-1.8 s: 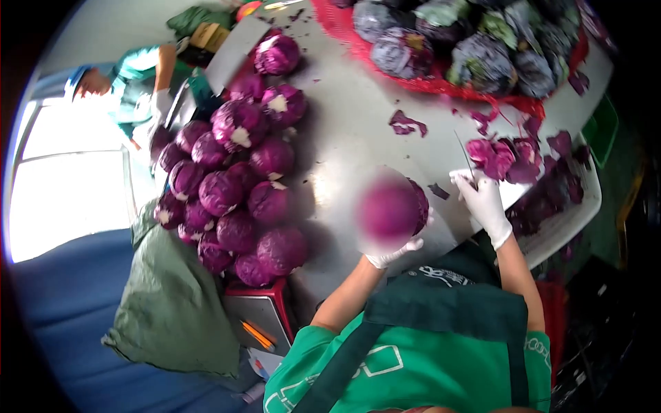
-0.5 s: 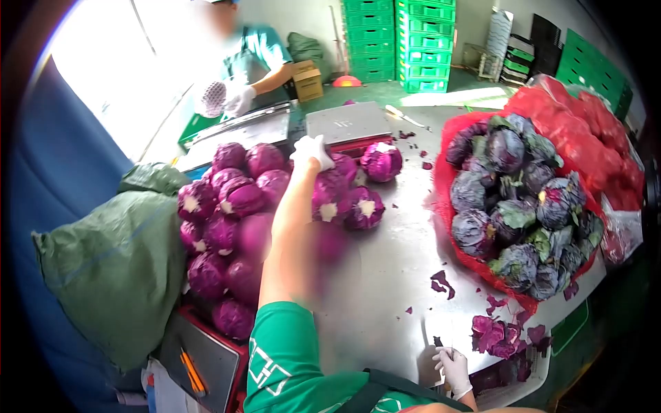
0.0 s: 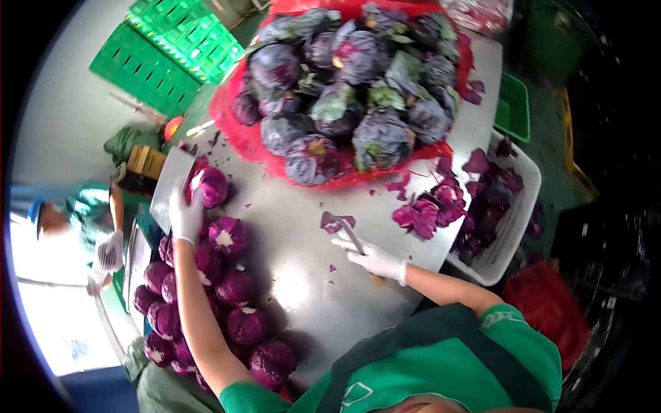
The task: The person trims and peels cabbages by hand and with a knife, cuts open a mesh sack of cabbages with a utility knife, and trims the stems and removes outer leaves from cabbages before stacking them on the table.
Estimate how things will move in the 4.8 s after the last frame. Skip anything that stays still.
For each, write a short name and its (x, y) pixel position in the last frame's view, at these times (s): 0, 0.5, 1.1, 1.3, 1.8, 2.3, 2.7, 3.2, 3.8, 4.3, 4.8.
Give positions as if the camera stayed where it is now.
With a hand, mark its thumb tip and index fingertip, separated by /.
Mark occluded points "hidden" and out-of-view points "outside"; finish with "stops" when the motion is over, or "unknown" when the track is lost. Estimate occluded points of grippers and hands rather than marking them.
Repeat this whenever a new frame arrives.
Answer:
wooden-handled knife: (357, 245) (503, 214) (454, 179) (446, 196) (452, 193) (440, 192) (489, 142) (443, 236) (435, 229) (424, 226) (482, 208)
red cabbage head: (382, 139) (382, 139) (400, 183) (408, 223) (416, 215) (421, 218) (404, 235) (400, 234) (409, 227) (397, 241) (425, 224)
heap of purple leaf scraps: (430, 210) (490, 179) hidden hidden hidden hidden hidden hidden hidden hidden hidden
large grey-green cabbage leaf: hidden hidden hidden hidden (420, 230) (424, 225) (456, 175) (459, 177) (459, 177) (459, 177) hidden
dark outer cabbage leaf with green tip: hidden hidden hidden hidden hidden hidden (392, 204) (389, 202) (383, 198) (382, 208) (463, 172)
left hand: (199, 190)/(183, 177) (455, 215)/(455, 189) (399, 191)/(386, 178) (395, 213)/(384, 195) (423, 235)/(396, 193) (430, 234)/(427, 191) (419, 251)/(397, 209) (420, 245)/(393, 205) (426, 234)/(399, 197) (405, 251)/(381, 218) (426, 218)/(419, 193)
right hand: (351, 253)/(339, 237) (509, 189)/(509, 176) (443, 183)/(435, 178) (431, 201)/(428, 194) (447, 201)/(448, 199) (439, 199)/(444, 186) (480, 163)/(487, 149) (442, 246)/(444, 239) (436, 239)/(439, 232) (432, 242)/(426, 221) (478, 190)/(479, 177)

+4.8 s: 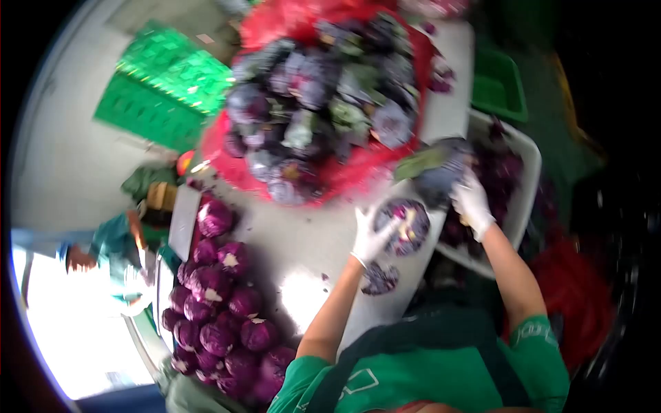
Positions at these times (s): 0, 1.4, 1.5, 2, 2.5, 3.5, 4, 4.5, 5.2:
wooden-handled knife: (462, 201) (446, 193) (453, 191) (424, 217) (456, 195) (405, 202) (420, 216) (435, 212) (405, 222)
left hand: (396, 222)/(386, 198) (421, 243)/(391, 197) (417, 244)/(385, 203) (414, 247)/(385, 202) (418, 248)/(389, 207) (413, 254)/(399, 204) (417, 252)/(390, 205) (405, 258)/(398, 206) (405, 253)/(369, 216)
right hand: (454, 183)/(454, 170) (441, 201)/(438, 188) (449, 192)/(448, 182) (424, 223)/(421, 203) (452, 196)/(449, 186) (418, 223)/(418, 206) (423, 223)/(422, 209) (441, 220)/(440, 213) (414, 233)/(411, 217)

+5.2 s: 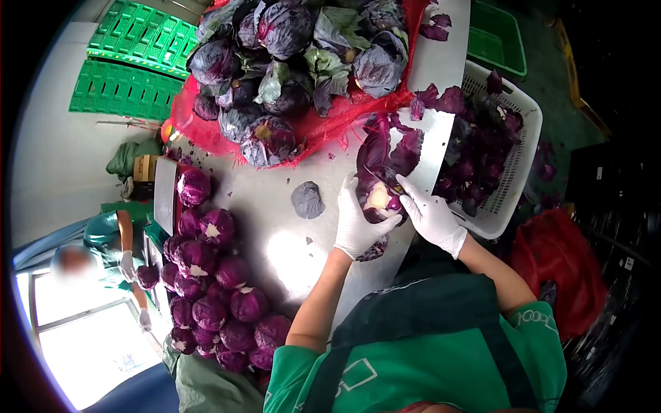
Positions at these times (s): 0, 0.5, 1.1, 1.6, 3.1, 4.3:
wooden-handled knife: (393, 184) (396, 179) (397, 172) (402, 181) (435, 121) (416, 138)
left hand: (394, 218)/(352, 177) (394, 218)/(352, 179) (395, 219)/(352, 180) (401, 218)/(365, 175) (393, 223)/(355, 181) (396, 234)/(358, 190)
right hand: (403, 197)/(399, 178) (409, 190)/(409, 162) (398, 189)/(405, 163) (409, 192)/(414, 190) (431, 141)/(438, 123) (413, 156)/(419, 140)

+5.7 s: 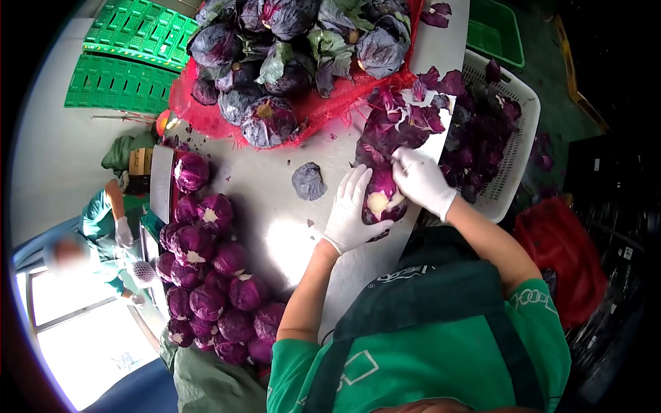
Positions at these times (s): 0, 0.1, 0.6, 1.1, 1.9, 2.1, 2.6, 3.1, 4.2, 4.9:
wooden-handled knife: (398, 161) (426, 145) (375, 192) (383, 172) (379, 166) (370, 165) (399, 130) (366, 180) (368, 183) (366, 176)
red cabbage head: (382, 196) (378, 194) (370, 192) (376, 192) (376, 199) (375, 200) (359, 207) (367, 205) (375, 223) (373, 233)
left hand: (388, 221)/(363, 168) (386, 215)/(354, 172) (390, 211)/(347, 175) (397, 210)/(354, 173) (387, 219)/(347, 186) (376, 189)/(352, 174) (344, 202)/(330, 190) (350, 192)/(336, 182) (375, 220)/(360, 207) (384, 242)/(340, 218)
right hand: (396, 163)/(400, 155) (415, 145)/(422, 137) (388, 203)/(386, 165) (392, 180)/(386, 153) (380, 183)/(377, 154) (378, 184)/(380, 173) (394, 147)/(397, 132) (382, 209)/(386, 185) (370, 212)/(372, 178) (377, 184)/(381, 179)

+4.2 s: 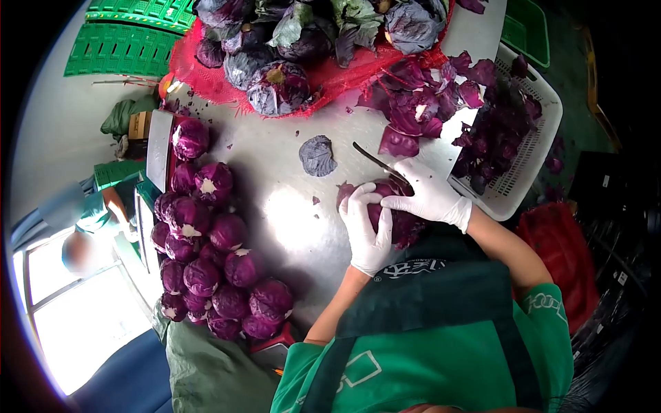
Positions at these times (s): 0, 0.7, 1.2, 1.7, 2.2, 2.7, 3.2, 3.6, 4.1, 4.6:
wooden-handled knife: (387, 168) (384, 159) (377, 156) (388, 198) (420, 170) (411, 167) (438, 119) (396, 179) (398, 176) (408, 156)
red cabbage head: (390, 213) (386, 223) (389, 221) (384, 225) (401, 204) (400, 192) (394, 200) (370, 209) (380, 193) (385, 191)
left hand: (390, 210)/(376, 194) (397, 233)/(353, 204) (401, 234)/(359, 204) (390, 239)/(364, 200) (404, 222)/(382, 178) (406, 216)/(386, 167) (403, 224)/(383, 172) (374, 219)/(338, 195) (388, 216)/(351, 169) (394, 216)/(368, 171)
right hand: (386, 200)/(391, 162) (394, 169)/(400, 164) (385, 164)/(392, 155) (391, 220)/(391, 193) (436, 178)/(433, 164) (415, 190)/(416, 167) (439, 140)/(445, 134) (391, 182)/(392, 174) (395, 186)/(394, 148) (402, 183)/(404, 163)

